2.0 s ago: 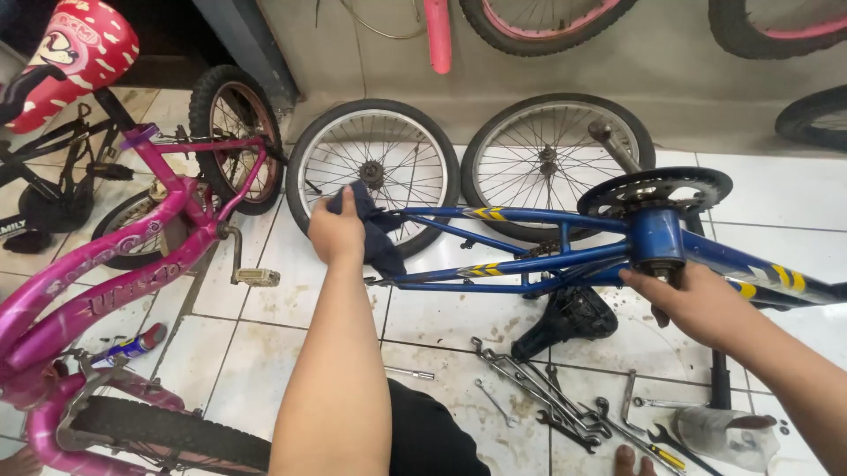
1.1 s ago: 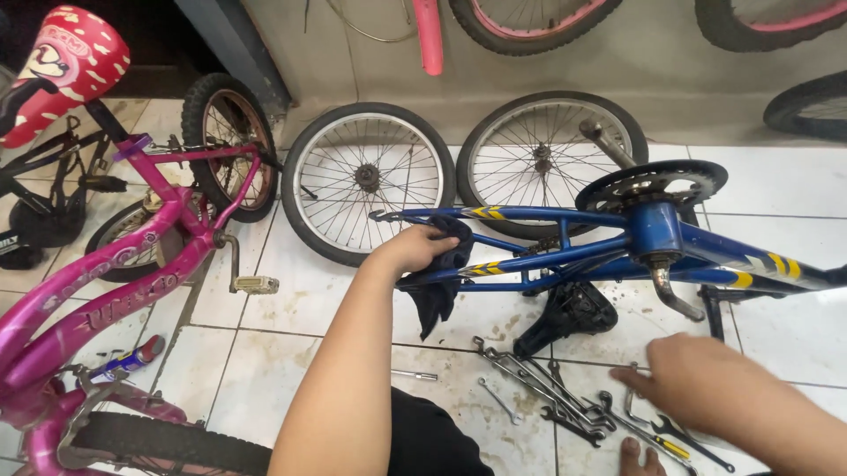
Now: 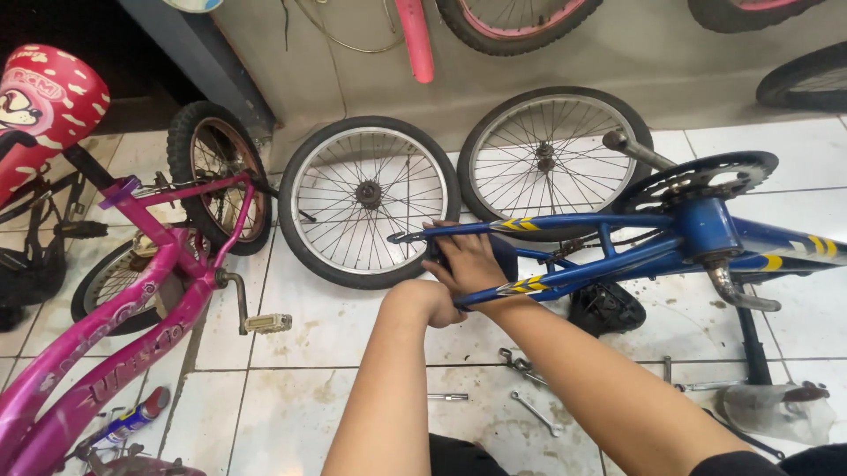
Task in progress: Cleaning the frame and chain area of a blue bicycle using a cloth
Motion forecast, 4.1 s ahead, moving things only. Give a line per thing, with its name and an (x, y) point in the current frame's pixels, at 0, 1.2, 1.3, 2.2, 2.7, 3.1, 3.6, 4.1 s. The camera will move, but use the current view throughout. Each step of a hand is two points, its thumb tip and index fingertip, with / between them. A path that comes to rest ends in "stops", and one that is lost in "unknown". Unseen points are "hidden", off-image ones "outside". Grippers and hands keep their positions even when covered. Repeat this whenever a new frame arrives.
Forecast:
dark navy cloth: (492, 255) (451, 254) (459, 257) (494, 247) (505, 278) (543, 250) (501, 264) (526, 231)
right hand: (422, 265)/(428, 232) (444, 250)/(439, 236) (466, 260)/(459, 235) (483, 256)/(491, 230) (510, 265)/(514, 260) (519, 269)/(542, 237) (500, 290)/(488, 269) (508, 238)/(514, 240)

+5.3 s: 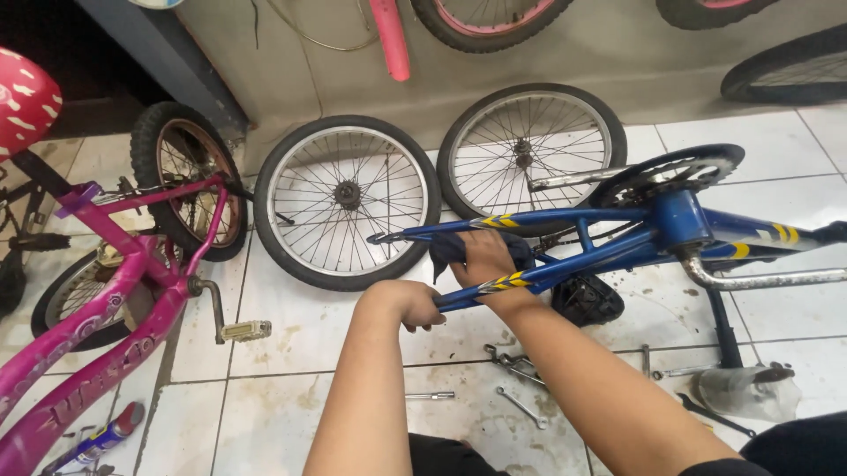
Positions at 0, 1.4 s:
dark navy cloth: (457, 250) (573, 282)
right hand: (451, 259)/(457, 236) (577, 294)/(583, 272)

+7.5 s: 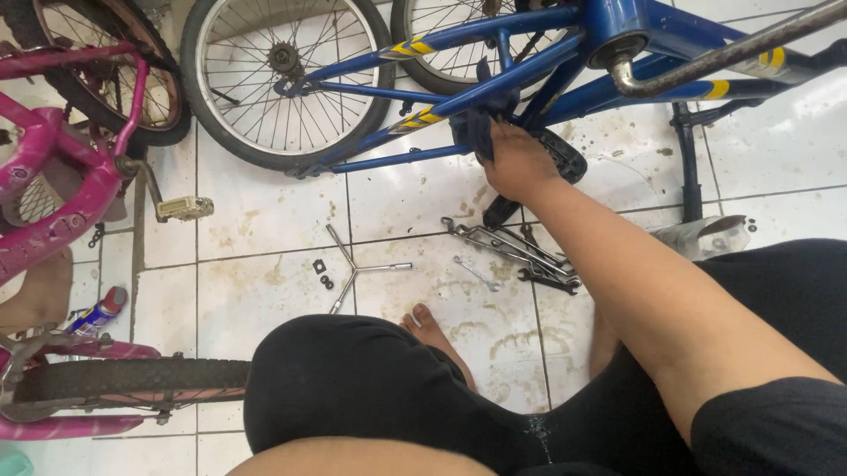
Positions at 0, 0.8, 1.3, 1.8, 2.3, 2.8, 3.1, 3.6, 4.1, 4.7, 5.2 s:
dark navy cloth: (476, 127) (371, 128) (339, 127) (250, 81) (325, 133) (327, 140) (318, 141) (307, 131) (370, 62) (401, 95) (401, 71)
right hand: (483, 156)/(487, 123) (410, 93)/(382, 100) (383, 91)/(384, 98) (369, 121)/(369, 110) (372, 149)/(366, 137) (372, 154)/(363, 147) (373, 157)/(366, 150) (372, 156)/(367, 149) (387, 166)/(389, 155) (420, 176)/(417, 158) (472, 188)/(468, 169)

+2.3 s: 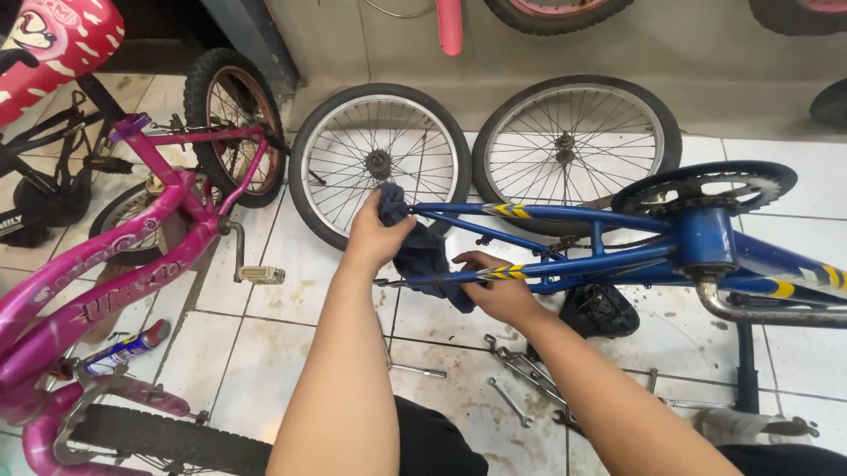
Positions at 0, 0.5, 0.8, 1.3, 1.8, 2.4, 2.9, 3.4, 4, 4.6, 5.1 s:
dark navy cloth: (421, 251) (417, 253) (413, 256) (411, 251) (493, 225) (503, 245) (509, 227) (644, 194) (648, 196) (614, 185) (648, 187)
bicycle crankset with black chainring: (703, 193) (703, 193) (703, 193) (703, 193) (703, 193) (703, 193) (703, 193) (720, 197) (727, 192) (710, 208) (723, 200)
left hand: (415, 217)/(384, 190) (399, 224)/(392, 204) (392, 222)/(392, 202) (389, 212)/(385, 192) (527, 229)/(521, 182) (529, 224)/(509, 213) (515, 192)/(510, 188) (658, 213)/(647, 194) (645, 208)/(646, 188) (610, 164)/(614, 168) (701, 191)/(678, 185)
right hand: (461, 278)/(456, 263) (461, 282)/(451, 272) (461, 285)/(453, 274) (460, 283)/(454, 274) (465, 289)/(467, 278) (497, 310)/(495, 289) (566, 360)/(559, 335) (727, 297)/(749, 251) (749, 314)/(770, 250) (750, 319)/(760, 245) (750, 318)/(762, 248)

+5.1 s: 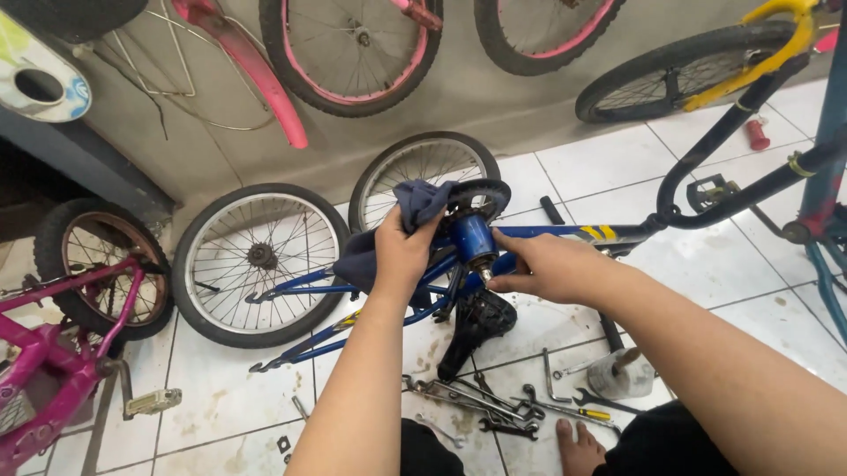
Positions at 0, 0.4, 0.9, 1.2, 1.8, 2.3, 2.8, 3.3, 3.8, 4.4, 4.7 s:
dark navy cloth: (413, 212) (410, 207) (410, 213) (394, 211) (405, 208) (326, 226) (193, 228) (366, 203) (351, 213) (345, 227) (371, 204)
left hand: (443, 204)/(435, 204) (423, 195)/(429, 195) (438, 211)/(430, 211) (412, 204)/(405, 206) (433, 214)/(424, 209) (278, 199)/(287, 198) (205, 216)/(197, 217) (388, 192)/(373, 194) (358, 213)/(353, 222) (337, 203)/(347, 201) (393, 190)/(388, 189)
right hand: (490, 281)/(497, 229) (488, 281)/(497, 229) (492, 278)/(497, 230) (492, 282)/(497, 231) (499, 290)/(490, 230) (503, 292)/(489, 227) (500, 291)/(489, 220) (499, 299)/(495, 227) stops

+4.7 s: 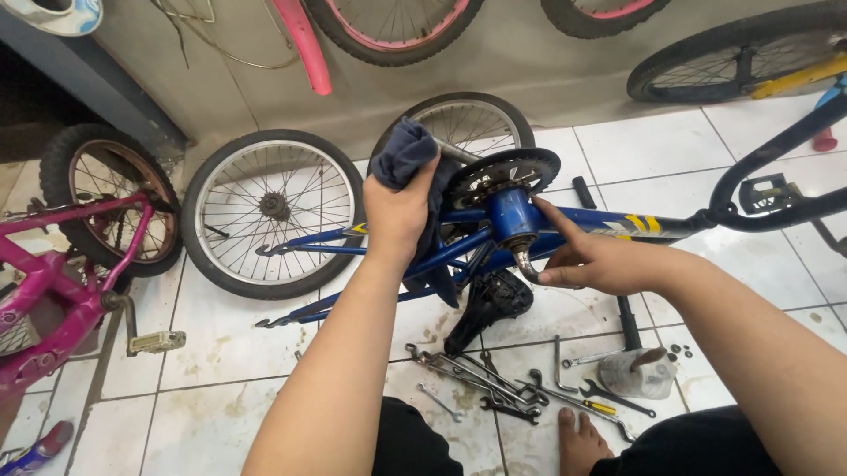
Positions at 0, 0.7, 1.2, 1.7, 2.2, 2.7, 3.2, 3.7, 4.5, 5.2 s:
dark navy cloth: (408, 165) (355, 213) (405, 357) (368, 355) (403, 353) (448, 382) (452, 364) (530, 387) (480, 371) (488, 355)
left hand: (434, 152)/(427, 150) (302, 179)/(351, 161) (409, 382)/(404, 355) (385, 407)/(372, 341) (402, 375)/(397, 345) (434, 391)/(427, 354) (404, 358)/(408, 350) (517, 405)/(503, 352) (501, 355)/(491, 322) (469, 338)/(421, 325)
right hand: (536, 286)/(538, 206) (533, 275)/(515, 249) (406, 345)/(407, 342) (363, 341)/(368, 344) (408, 346)/(429, 347) (435, 364)/(457, 345) (487, 366)/(499, 378) (500, 339)/(493, 348) (505, 311)/(510, 350) (492, 342)/(523, 300)

